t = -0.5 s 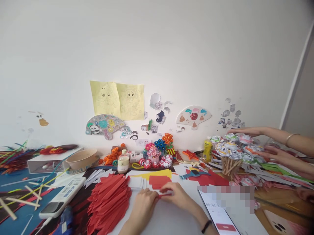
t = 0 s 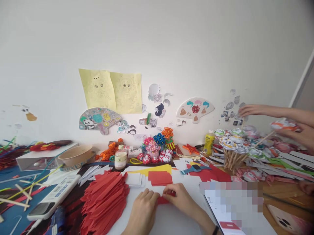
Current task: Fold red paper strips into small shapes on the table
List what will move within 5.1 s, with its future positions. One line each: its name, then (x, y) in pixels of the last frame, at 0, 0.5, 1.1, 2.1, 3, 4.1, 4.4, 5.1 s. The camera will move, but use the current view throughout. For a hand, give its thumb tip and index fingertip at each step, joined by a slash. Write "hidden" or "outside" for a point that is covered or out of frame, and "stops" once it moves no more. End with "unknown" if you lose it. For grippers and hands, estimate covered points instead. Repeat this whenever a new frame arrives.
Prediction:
red paper strip: (162, 200) (164, 195) (163, 200) (158, 200) (158, 204) (157, 212) (157, 215) (159, 213)
left hand: (154, 200)/(159, 203) (153, 198)/(157, 200) (156, 200)/(164, 199) (157, 189)/(157, 190) (157, 189)/(156, 192) (155, 189)/(153, 197) (156, 191)/(153, 200) (156, 189)/(155, 200)
right hand: (164, 195)/(163, 198) (163, 199)/(159, 189) (161, 207)/(155, 190) (160, 198)/(156, 189) (160, 202)/(160, 199) (157, 207)/(158, 205) (157, 208)/(157, 207) (159, 204)/(161, 207)

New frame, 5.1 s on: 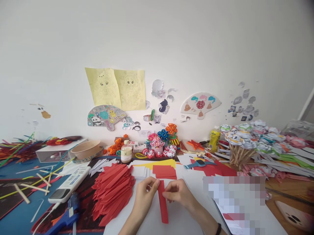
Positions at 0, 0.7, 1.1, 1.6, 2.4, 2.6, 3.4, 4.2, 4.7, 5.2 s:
red paper strip: (163, 201) (164, 190) (164, 191) (167, 187) (169, 183) (168, 184) (162, 199) (163, 210) (169, 189) (168, 186)
left hand: (160, 179)/(159, 189) (167, 186)/(165, 195) (164, 183)/(168, 194) (166, 185)/(167, 201) (167, 189)/(168, 199) (167, 188)/(166, 202) (164, 185)/(162, 197) (168, 187)/(172, 201) (168, 188)/(163, 203) (165, 184)/(168, 197)
right hand: (163, 193)/(165, 196) (166, 184)/(169, 187) (167, 183)/(168, 187) (169, 179)/(170, 184) (173, 176)/(173, 179) (171, 177)/(172, 180) (165, 192)/(165, 194) (166, 185)/(166, 194) (174, 172)/(174, 181) (170, 180)/(166, 182)

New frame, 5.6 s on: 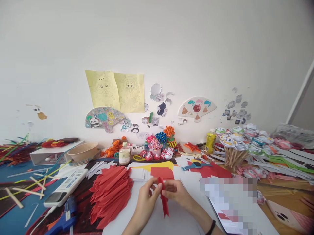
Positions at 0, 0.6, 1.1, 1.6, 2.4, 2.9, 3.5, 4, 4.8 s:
red paper strip: (163, 197) (164, 195) (165, 194) (166, 194) (166, 196) (168, 198) (167, 201) (168, 200) (165, 182)
left hand: (162, 183)/(163, 183) (156, 183)/(155, 182) (156, 180)/(158, 182) (160, 181)/(159, 185) (158, 180)/(160, 184) (160, 182)/(161, 188) (159, 182)/(160, 187) (161, 183)/(160, 190) (157, 179)/(156, 182)
right hand: (163, 192)/(160, 191) (162, 186)/(158, 184) (161, 186)/(160, 188) (162, 186)/(160, 188) (162, 186)/(163, 193) (162, 186)/(171, 195) (162, 189)/(172, 196) (162, 187)/(173, 195) (167, 182)/(165, 175)

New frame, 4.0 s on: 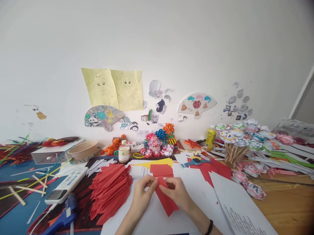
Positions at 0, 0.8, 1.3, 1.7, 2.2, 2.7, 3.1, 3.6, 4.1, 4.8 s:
red paper strip: (166, 197) (163, 180) (164, 173) (165, 173) (162, 174) (163, 174) (165, 176) (165, 176) (167, 174) (164, 190)
left hand: (158, 180)/(158, 187) (155, 176)/(154, 179) (164, 184)/(159, 188) (155, 187)/(162, 181) (158, 185)/(160, 184) (158, 179)/(159, 186) (160, 180)/(158, 189) (158, 179)/(158, 192) (160, 181)/(162, 191) (160, 181)/(159, 183)
right hand: (160, 185)/(171, 192) (164, 179)/(163, 172) (165, 176)/(166, 185) (164, 177)/(171, 187) (163, 179)/(165, 188) (162, 182)/(158, 185) (161, 183)/(158, 188) (162, 183)/(161, 187) (163, 180)/(165, 186) (160, 185)/(163, 190)

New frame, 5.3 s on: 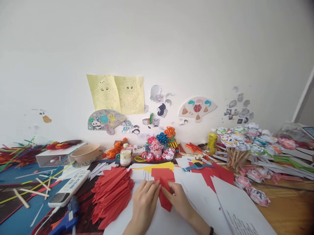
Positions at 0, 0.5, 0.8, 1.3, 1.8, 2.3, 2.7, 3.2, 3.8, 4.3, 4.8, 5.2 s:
left hand: (158, 186)/(162, 186) (159, 182)/(159, 185) (159, 182)/(159, 186) (160, 183)/(159, 187) (160, 182)/(158, 188) (161, 183)/(158, 191) (159, 181)/(159, 187) (161, 183)/(161, 189) (160, 184)/(158, 192) (161, 187)/(158, 197) stops
right hand: (161, 185)/(166, 194) (162, 186)/(167, 195) (162, 185)/(170, 195) (162, 187)/(171, 196) (161, 188)/(169, 198) (162, 186)/(170, 197) (163, 187)/(171, 198) (162, 187)/(172, 197) (162, 191)/(171, 199) (163, 190)/(173, 198) stops

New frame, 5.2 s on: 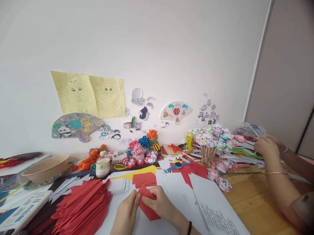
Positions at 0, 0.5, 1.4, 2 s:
red paper strip: (148, 204) (149, 204) (144, 185) (145, 182)
left hand: (142, 195)/(138, 206) (143, 195)/(139, 205) (140, 193)/(137, 199) (144, 198)/(142, 193)
right hand: (142, 197)/(153, 203) (143, 199)/(154, 203) (143, 197)/(141, 197) (147, 188)/(151, 196)

